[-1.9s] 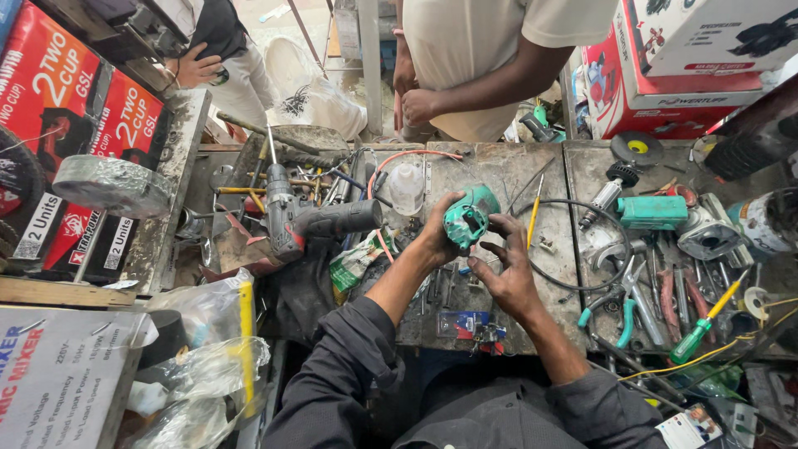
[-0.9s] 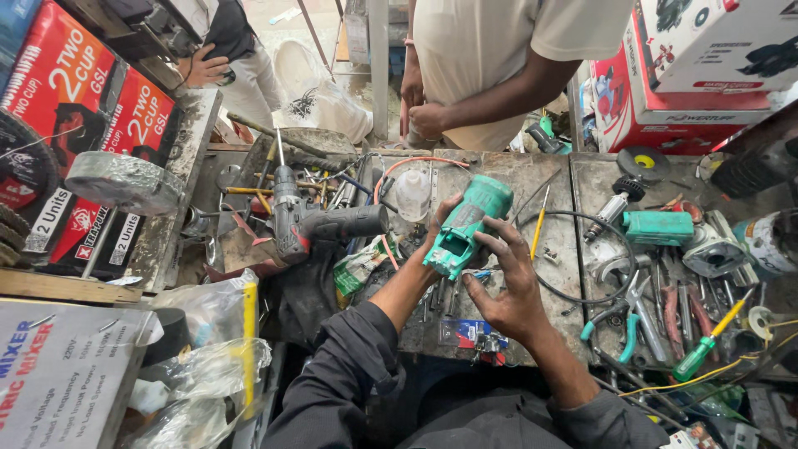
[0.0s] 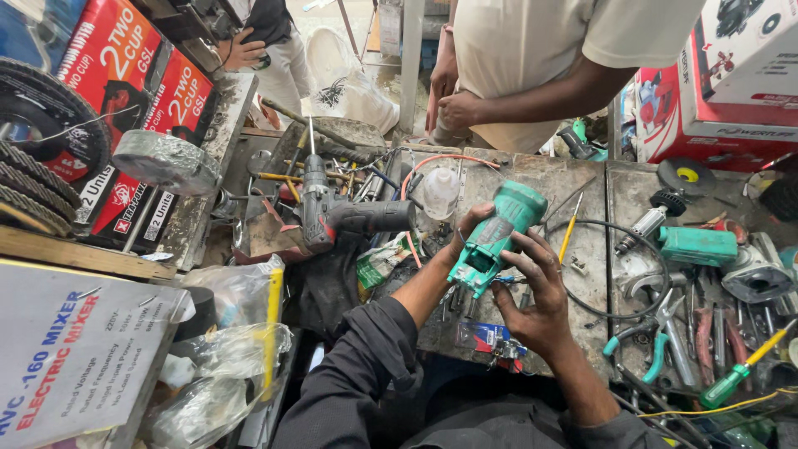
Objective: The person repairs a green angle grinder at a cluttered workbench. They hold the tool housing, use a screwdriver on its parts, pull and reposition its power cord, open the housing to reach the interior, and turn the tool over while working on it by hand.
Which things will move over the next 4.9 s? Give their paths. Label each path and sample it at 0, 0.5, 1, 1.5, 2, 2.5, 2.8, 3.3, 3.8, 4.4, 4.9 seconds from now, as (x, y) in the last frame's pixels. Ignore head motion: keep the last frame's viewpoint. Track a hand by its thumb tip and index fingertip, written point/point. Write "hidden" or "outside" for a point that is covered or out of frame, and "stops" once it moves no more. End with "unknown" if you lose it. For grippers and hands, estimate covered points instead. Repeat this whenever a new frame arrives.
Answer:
green angle grinder motor housing: (499, 237) (503, 233) (504, 238) (521, 240) (522, 240) (527, 241) (528, 242) (529, 237) stops
left hand: (487, 203)/(530, 219) (497, 205)/(522, 221) (509, 211)/(525, 220) (505, 214)/(514, 237) (506, 215)/(510, 246) (507, 215)/(512, 245) (506, 216)/(514, 239) (505, 210)/(519, 230) (505, 210)/(511, 215) stops
right hand: (494, 286)/(504, 254) (502, 290)/(496, 258) (507, 286)/(511, 256) (514, 273)/(524, 244) (513, 270)/(522, 245) (511, 267)/(528, 235) (513, 267)/(541, 224) (516, 275)/(541, 227) (517, 282)/(510, 257) (513, 273)/(511, 249) (515, 270)/(513, 248)

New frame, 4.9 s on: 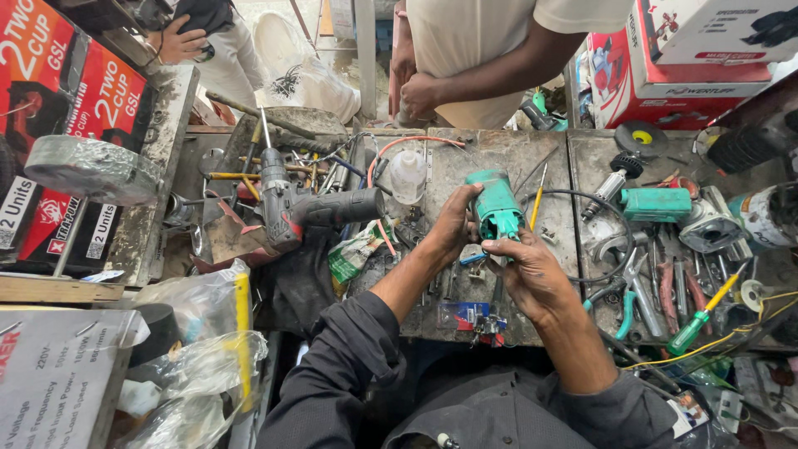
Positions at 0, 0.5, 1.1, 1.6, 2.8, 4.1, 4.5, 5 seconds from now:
green angle grinder motor housing: (496, 207) (495, 208) (498, 210) (494, 209) (496, 210) (449, 186) (458, 187) (462, 184)
left hand: (477, 185)/(483, 189) (476, 186)/(485, 187) (481, 189)/(488, 190) (475, 182)/(496, 194) (476, 185)/(491, 195) (441, 173)/(468, 185) (433, 175)/(460, 181) (434, 172)/(457, 172)
right hand: (490, 244)/(486, 222) (484, 243)/(482, 221) (485, 244)/(487, 222) (476, 249)/(482, 220) (483, 247)/(489, 216) (446, 276)/(445, 239) (432, 256)/(456, 199) (451, 232)/(469, 200)

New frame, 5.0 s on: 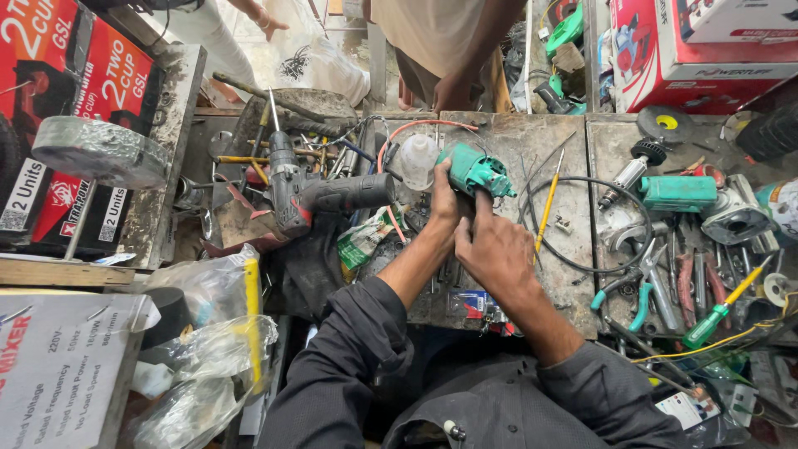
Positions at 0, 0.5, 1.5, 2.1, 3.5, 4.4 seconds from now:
green angle grinder motor housing: (475, 172) (475, 177) (496, 198) stops
left hand: (446, 160)/(470, 160) (455, 155)/(488, 159) (482, 172)/(489, 196) (483, 172)/(494, 193) (487, 171)/(502, 185) (489, 169)/(495, 186)
right hand: (462, 223)/(482, 190) (511, 234)/(505, 198) (519, 229)/(511, 226) (535, 226)/(508, 211) (515, 238)/(500, 218) (546, 237)/(540, 229)

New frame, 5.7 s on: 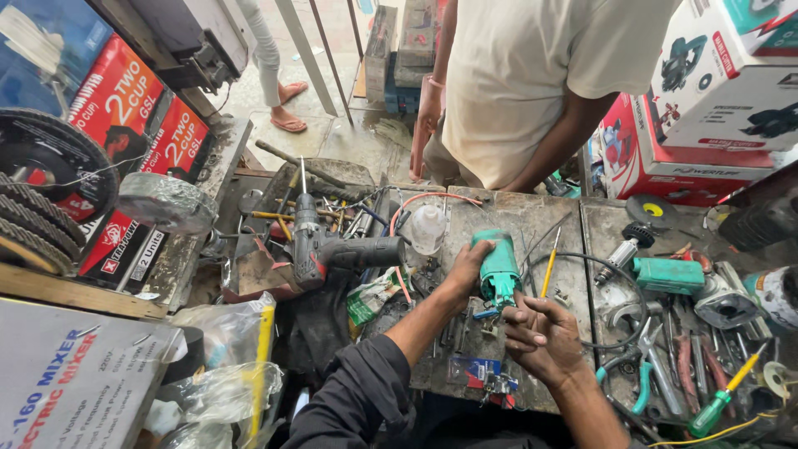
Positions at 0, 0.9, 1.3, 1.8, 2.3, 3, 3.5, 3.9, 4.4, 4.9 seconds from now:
left hand: (491, 243)/(495, 248) (488, 244)/(488, 248) (486, 244)/(488, 248) (489, 247)/(488, 248) (485, 248)/(490, 258) (484, 249)/(491, 259) (486, 248)/(493, 254) (487, 251)/(497, 265) stops
right hand: (532, 300)/(526, 302) (531, 307)/(527, 311) (525, 304)/(521, 310) (520, 312)/(515, 310) (522, 307)/(517, 309) (520, 309)/(517, 314) (533, 307)/(523, 312) (525, 313)/(515, 311) (538, 316)/(543, 326) (533, 308)/(541, 324)

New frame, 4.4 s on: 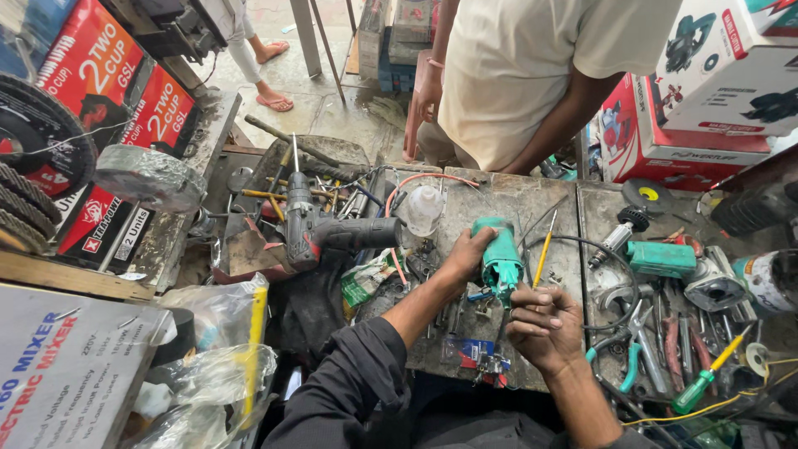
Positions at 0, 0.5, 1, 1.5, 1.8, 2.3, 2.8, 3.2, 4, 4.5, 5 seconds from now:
right hand: (545, 290)/(550, 300) (540, 282)/(547, 297) (534, 286)/(539, 298) (538, 290)/(539, 300) (534, 289)/(531, 295) (545, 288)/(535, 293) (546, 287)/(540, 296) (529, 291)/(537, 302) (524, 290)/(523, 298) (532, 289)/(525, 291) (535, 283)/(526, 288)

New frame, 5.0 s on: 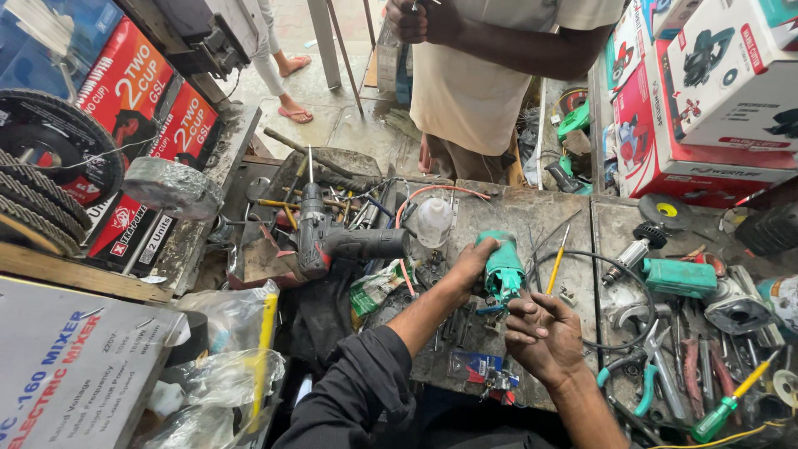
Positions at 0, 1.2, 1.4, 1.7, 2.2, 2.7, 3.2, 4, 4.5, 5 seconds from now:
green angle grinder motor housing: (501, 266) (503, 267) (501, 266) (500, 267) (500, 270) (498, 268) (499, 271) (491, 263) (491, 257) (484, 257)
left hand: (497, 243)/(503, 253) (499, 243)/(505, 256) (497, 241)/(499, 248) (496, 243)/(500, 259) (498, 247)/(505, 260) (494, 245)/(500, 259) (497, 247)/(507, 259) (482, 238)/(498, 265) (481, 234)/(503, 260) (476, 232)/(509, 257)
right hand: (539, 295)/(531, 299) (538, 299)/(533, 307) (534, 300)/(535, 312) (537, 299)/(528, 305) (531, 302)/(521, 303) (529, 299)/(523, 301) (539, 301)/(525, 304) (533, 309)/(522, 278) (512, 319)/(502, 290) (428, 345)/(446, 300)

